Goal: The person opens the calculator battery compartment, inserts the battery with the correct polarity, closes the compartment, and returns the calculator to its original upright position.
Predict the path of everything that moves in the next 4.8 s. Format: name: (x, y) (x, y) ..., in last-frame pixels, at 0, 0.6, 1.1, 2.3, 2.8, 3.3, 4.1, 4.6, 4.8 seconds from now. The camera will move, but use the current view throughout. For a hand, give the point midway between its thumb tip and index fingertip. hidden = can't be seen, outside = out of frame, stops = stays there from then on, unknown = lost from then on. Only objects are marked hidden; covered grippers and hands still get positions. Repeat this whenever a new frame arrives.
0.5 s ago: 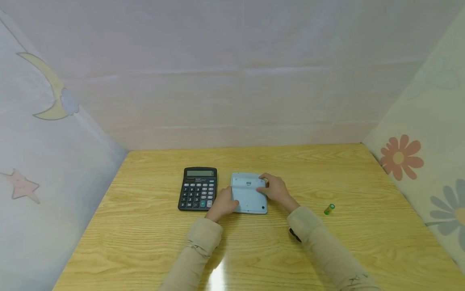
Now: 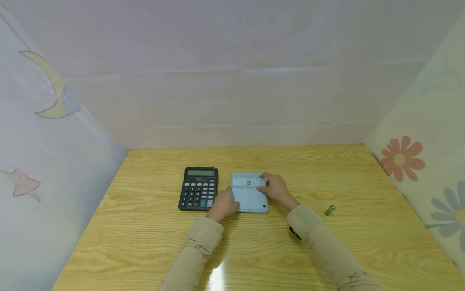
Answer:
light blue battery cover: (249, 177) (249, 177) (246, 177) (245, 177) (245, 175) (246, 175) (259, 170) (267, 171) (271, 173)
right hand: (264, 183) (259, 182) (254, 182) (252, 182) (254, 179) (255, 175) (270, 169) (278, 168) (282, 170)

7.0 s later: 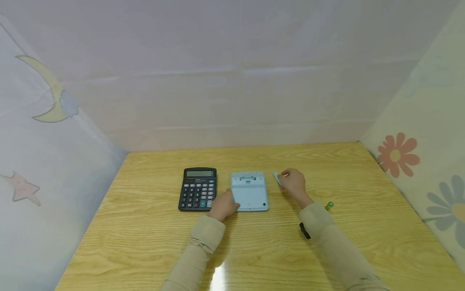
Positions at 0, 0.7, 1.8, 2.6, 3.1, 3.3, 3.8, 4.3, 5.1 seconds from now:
green and gold battery: (329, 205) (329, 205) hidden hidden (329, 207) (329, 207) (325, 204) (317, 198) (298, 189)
right hand: (286, 176) (287, 179) (308, 190) (325, 204) (330, 210) (330, 211) (328, 208) (319, 201) (303, 188)

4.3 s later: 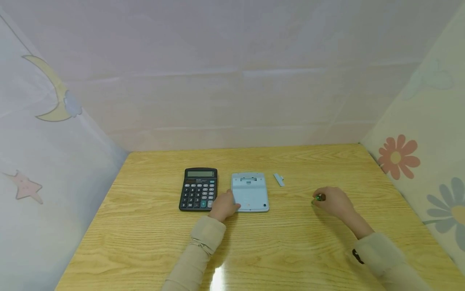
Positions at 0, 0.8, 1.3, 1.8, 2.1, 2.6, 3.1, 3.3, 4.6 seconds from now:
green and gold battery: (318, 199) (299, 190) (300, 185) (299, 180) (294, 180) (282, 179) (270, 178) (267, 177) (250, 175)
right hand: (319, 202) (303, 188) (302, 185) (303, 184) (300, 185) (288, 183) (275, 181) (271, 180) (254, 178)

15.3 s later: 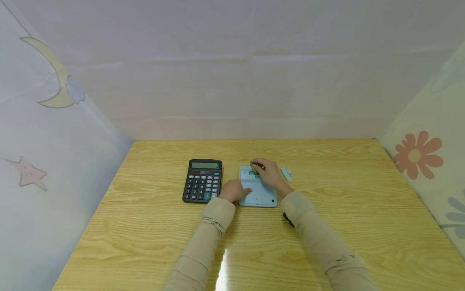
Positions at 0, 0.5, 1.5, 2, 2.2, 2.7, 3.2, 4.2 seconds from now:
right hand: (257, 164) (257, 166) (258, 173) (257, 174) (256, 173) (256, 172) (256, 173) (262, 169)

